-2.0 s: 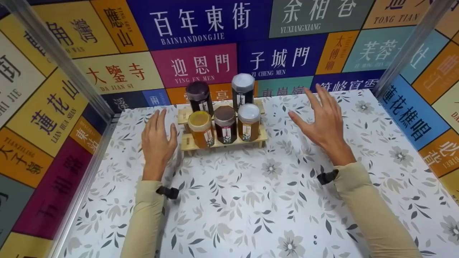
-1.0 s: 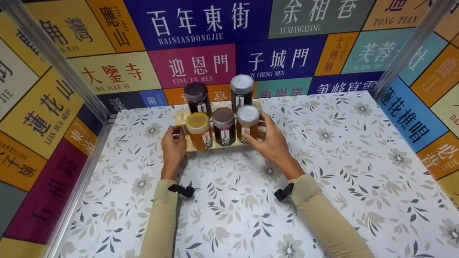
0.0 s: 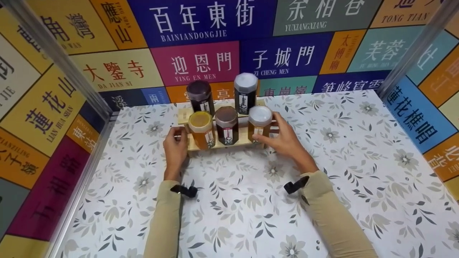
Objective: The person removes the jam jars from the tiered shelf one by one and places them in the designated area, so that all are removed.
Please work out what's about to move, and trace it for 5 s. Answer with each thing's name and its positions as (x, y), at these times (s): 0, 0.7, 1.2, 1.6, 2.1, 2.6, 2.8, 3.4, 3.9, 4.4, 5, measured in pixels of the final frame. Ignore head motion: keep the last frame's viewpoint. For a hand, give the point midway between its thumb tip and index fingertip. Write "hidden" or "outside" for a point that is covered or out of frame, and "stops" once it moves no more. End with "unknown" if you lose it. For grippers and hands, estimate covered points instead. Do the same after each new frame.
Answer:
amber jam jar with white lid: (260, 124) (285, 121) (281, 118) (277, 112) stops
right hand: (264, 121) (290, 116) (286, 116) (282, 110) (281, 110) (285, 106) (288, 102) (245, 123) (234, 122) (235, 124) (241, 129)

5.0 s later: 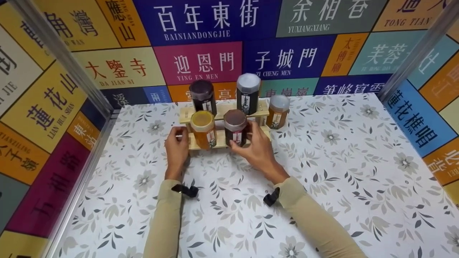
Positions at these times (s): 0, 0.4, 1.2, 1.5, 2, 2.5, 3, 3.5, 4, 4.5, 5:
dark red jam jar: (236, 128) (250, 132) (292, 121) (299, 124) (300, 115) stops
right hand: (242, 129) (256, 133) (297, 121) (304, 123) (304, 115) (303, 112) (304, 114) (305, 104) (255, 118) (230, 125) (216, 126)

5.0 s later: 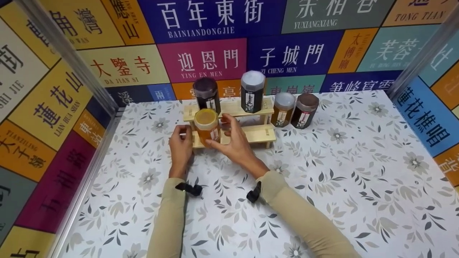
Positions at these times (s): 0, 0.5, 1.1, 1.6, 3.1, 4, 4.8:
yellow-topped orange jam jar: (208, 127) (208, 128) (227, 135) (254, 135) (328, 121) (329, 115) (328, 114)
right hand: (220, 124) (215, 127) (230, 134) (258, 136) (331, 120) (333, 115) (330, 115)

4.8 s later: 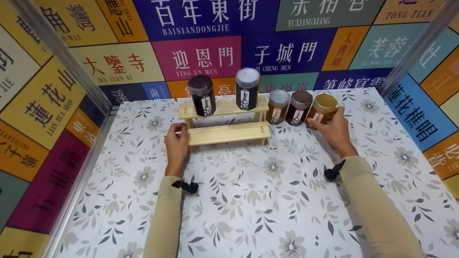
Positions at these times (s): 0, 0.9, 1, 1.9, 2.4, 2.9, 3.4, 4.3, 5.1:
black jam jar with white lid: (247, 89) (247, 89) (247, 89) (247, 89) (253, 95) (272, 107) (293, 118) (281, 123) (287, 122)
right hand: (324, 111) (288, 88) (276, 90) (253, 91) (259, 97) (277, 108) (296, 118) (287, 124) (292, 121)

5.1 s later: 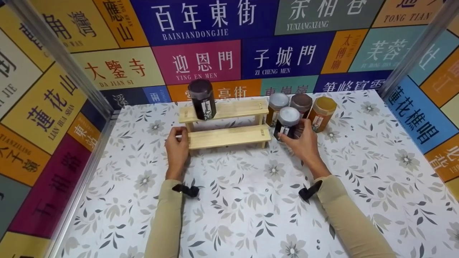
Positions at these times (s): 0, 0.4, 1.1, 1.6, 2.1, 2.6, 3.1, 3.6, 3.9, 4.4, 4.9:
dark purple jam jar: (202, 100) (202, 100) (202, 100) (202, 100) (202, 100) (204, 100) (212, 104) (234, 114) (252, 125) (277, 147) (300, 145)
right hand: (292, 124) (293, 123) (284, 107) (236, 106) (216, 99) (208, 99) (215, 106) (237, 117) (255, 129) (282, 147) (305, 144)

